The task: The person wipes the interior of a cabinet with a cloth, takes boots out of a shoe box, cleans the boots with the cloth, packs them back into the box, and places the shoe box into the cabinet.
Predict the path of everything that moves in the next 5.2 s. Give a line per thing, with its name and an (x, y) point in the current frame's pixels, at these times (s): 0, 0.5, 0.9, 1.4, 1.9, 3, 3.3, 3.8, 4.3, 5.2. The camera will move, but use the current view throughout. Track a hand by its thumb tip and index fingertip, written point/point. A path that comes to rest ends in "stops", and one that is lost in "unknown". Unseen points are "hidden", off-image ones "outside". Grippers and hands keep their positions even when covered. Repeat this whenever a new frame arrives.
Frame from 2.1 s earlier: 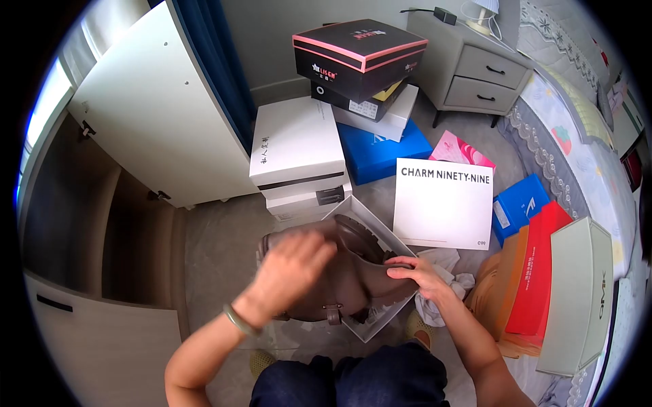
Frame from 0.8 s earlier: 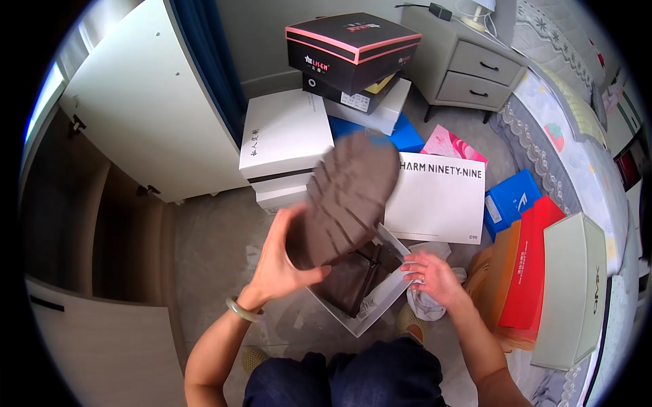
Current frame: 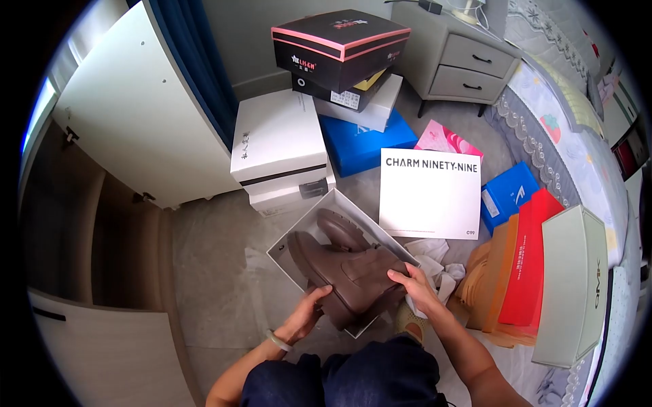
brown leather boot: (348, 277) (330, 255) (322, 248) (314, 255) (313, 258) (317, 257) (317, 257) (317, 257) hidden hidden
white CHARM NINETY-NINE box lid: (430, 193) (430, 193) (430, 193) (430, 193) (430, 193) (428, 192) (427, 195) (418, 184) (337, 261) (334, 267)
left hand: (328, 287)/(333, 283) (318, 282)/(340, 277) (315, 290)/(329, 274) (348, 281)/(336, 234) (340, 283)/(339, 242) (360, 328)/(347, 277) (312, 275)/(284, 250) (329, 276)/(298, 243) (284, 256)/(275, 242) (284, 265)/(277, 256)
right hand: (390, 272)/(388, 269) (408, 255)/(383, 260) (348, 314)/(351, 271) (362, 284)/(355, 266) (379, 285)/(373, 249) (456, 205)/(480, 206) (471, 205)/(471, 213) (482, 240)/(466, 234) (419, 259)/(411, 258) (401, 275)/(400, 274)

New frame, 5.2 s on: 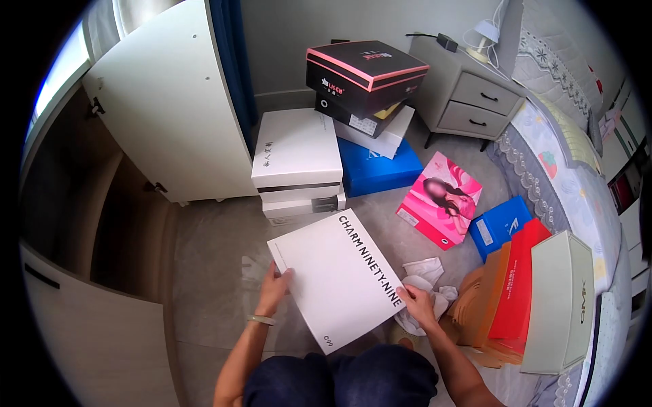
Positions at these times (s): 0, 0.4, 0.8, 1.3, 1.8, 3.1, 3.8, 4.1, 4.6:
white shoe box base: hidden hidden hidden hidden hidden hidden hidden (291, 330) (276, 332)
white CHARM NINETY-NINE box lid: (338, 278) (325, 281) (323, 283) (319, 283) (317, 279) (306, 277) (289, 283) (276, 274) (258, 279)
white cloth: (428, 292) (428, 292) (428, 292) (402, 290) (309, 297) (387, 263) stops
left hand: (291, 271)/(284, 262) (276, 271)/(273, 260) (281, 281)/(269, 269) (301, 320)/(285, 302) (288, 318)/(282, 304) (292, 326)/(285, 311) (269, 331)/(270, 320) (238, 312)/(253, 313) (220, 315)/(238, 317)
right hand: (400, 290)/(399, 290) (382, 307)/(382, 302) (381, 310)/(387, 300) (406, 287)/(403, 272) (303, 312)/(282, 300) (369, 288)/(368, 287) (358, 297)/(352, 296) (328, 278)/(321, 285) (303, 278)/(300, 283)

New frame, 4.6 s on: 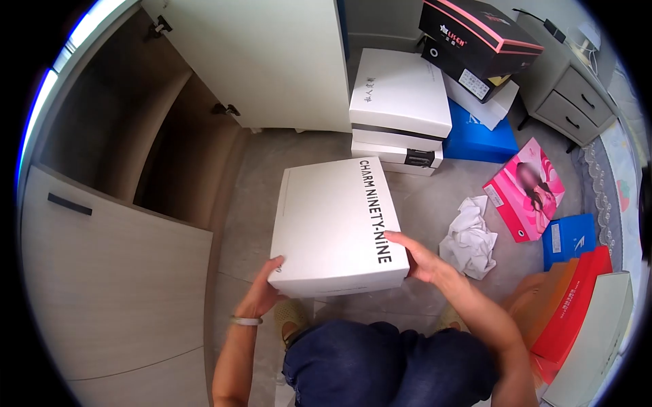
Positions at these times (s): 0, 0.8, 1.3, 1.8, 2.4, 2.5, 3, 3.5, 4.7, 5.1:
brown leather boot: hidden (334, 222) (334, 222) (334, 222) (334, 222) (334, 222) (334, 222) (334, 222) (334, 230) (354, 212)
white shoe box base: (341, 288) (321, 250) (348, 237) (348, 235) (349, 233) (350, 232) (354, 235) (353, 233) (359, 234) (359, 234)
white CHARM NINETY-NINE box lid: (336, 224) (366, 211) (443, 206) (450, 225) stops
left hand: (281, 257)/(299, 261) (353, 252)/(368, 247) (342, 287)/(309, 255) (339, 288)/(310, 254) (339, 290)/(313, 254) (340, 291)/(314, 252) (332, 299)/(314, 254) (340, 292)/(316, 251) (316, 219)/(304, 209) (346, 221)/(336, 211)
right hand: (388, 233)/(377, 238) (392, 308)/(404, 244) (466, 264)/(484, 254) (389, 258)/(376, 238) (390, 268)/(373, 229) (390, 268)/(376, 229) (392, 268)/(380, 232) (387, 269)/(376, 234) (371, 238)/(371, 229) (388, 227)/(415, 163)

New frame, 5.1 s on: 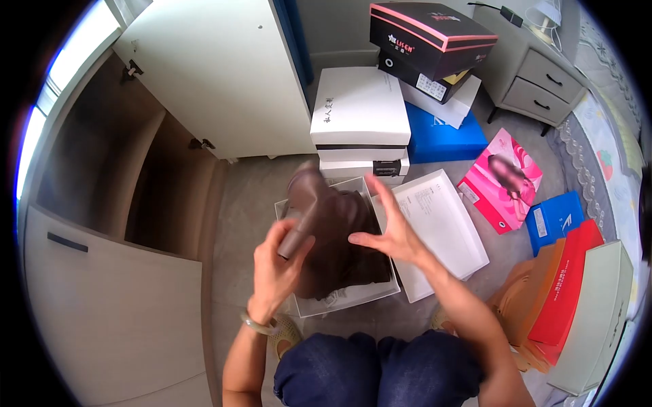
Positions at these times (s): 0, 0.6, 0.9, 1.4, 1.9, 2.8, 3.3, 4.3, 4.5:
brown leather boot: (321, 229) (423, 201) (436, 223) (441, 234) (441, 234) (441, 234) (441, 234) (441, 234) (432, 238)
brown leather boot: (367, 254) (367, 254) (346, 247) (293, 197) (282, 227) (324, 250) (326, 237) (338, 260) (318, 287)
left hand: (311, 238)/(301, 230) (333, 252)/(323, 233) (319, 271)/(313, 259) (258, 231)/(275, 207) (225, 201)/(223, 181) (303, 249)/(295, 237) (298, 254)/(300, 247) (355, 285)/(339, 254) (341, 266)/(336, 249)
right hand: (353, 239)/(372, 175) (458, 195)/(466, 172) (457, 225)/(468, 217) (416, 234)/(434, 186) (327, 246)/(321, 225) (380, 197)/(387, 187) (353, 241)/(347, 238) (449, 237)/(471, 203) (458, 237)/(467, 220)

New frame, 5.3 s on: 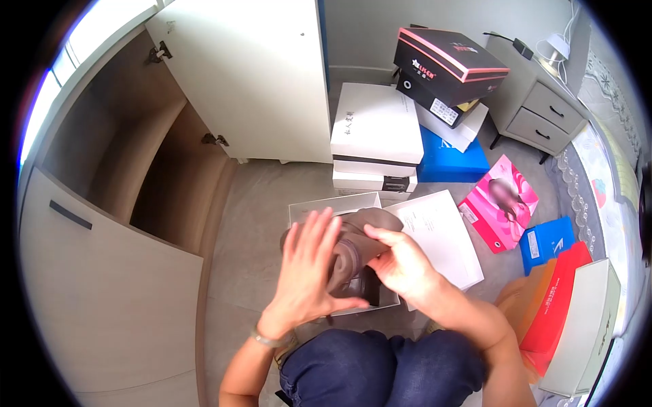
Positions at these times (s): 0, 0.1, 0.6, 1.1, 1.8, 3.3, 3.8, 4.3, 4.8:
brown leather boot: (351, 244) (341, 243) (318, 222) (331, 208) (337, 205) (375, 212) (370, 238) (338, 236) (325, 255)
left hand: (359, 284)/(335, 221) (343, 262)/(330, 219) (290, 203)/(281, 181) (266, 224)/(258, 207) (278, 190)/(287, 164) (362, 259)/(354, 176) (336, 234)/(337, 218) (295, 244)/(295, 242) (299, 220)/(311, 216)
right hand: (371, 225)/(363, 221) (366, 222)/(354, 223) (386, 235)/(363, 236) (400, 250)/(401, 227) (399, 260)/(401, 232) (382, 201)/(363, 212) (411, 206)/(398, 219) (364, 283)/(378, 267) (352, 283)/(348, 281)

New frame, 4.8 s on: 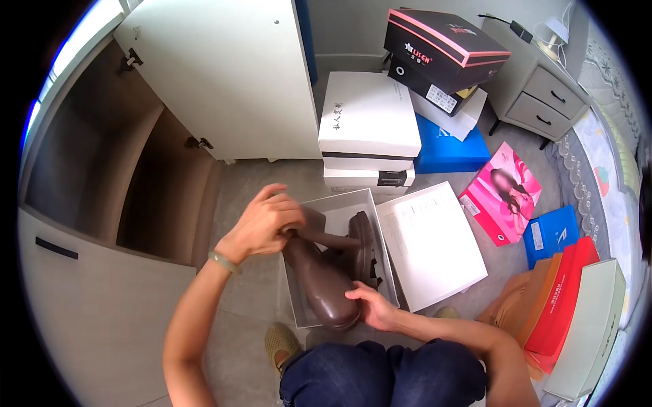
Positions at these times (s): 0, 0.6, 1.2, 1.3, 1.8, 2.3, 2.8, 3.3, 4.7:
brown leather boot: (318, 267) (311, 264) (324, 249) (327, 249) (330, 253) (331, 256) (331, 256) (327, 253) (342, 256)
white CHARM NINETY-NINE box lid: (430, 246) (430, 246) (430, 246) (430, 246) (430, 246) (430, 246) (432, 243) (448, 230) (427, 245)
left hand: (287, 230)/(300, 225) (352, 238)/(348, 236) (343, 284)/(311, 242) (344, 288)/(319, 243) (317, 275)/(320, 242) (336, 296)/(318, 258) (312, 302)/(286, 268) (343, 307)/(349, 274) (334, 284)/(324, 255)
right hand: (350, 292)/(345, 288) (319, 296)/(304, 308) (346, 299)/(343, 298) (349, 305)/(346, 301) (349, 311)/(346, 308) (404, 272)/(400, 264) (410, 311)/(414, 305) (475, 300)/(476, 291) (391, 280)/(384, 262)

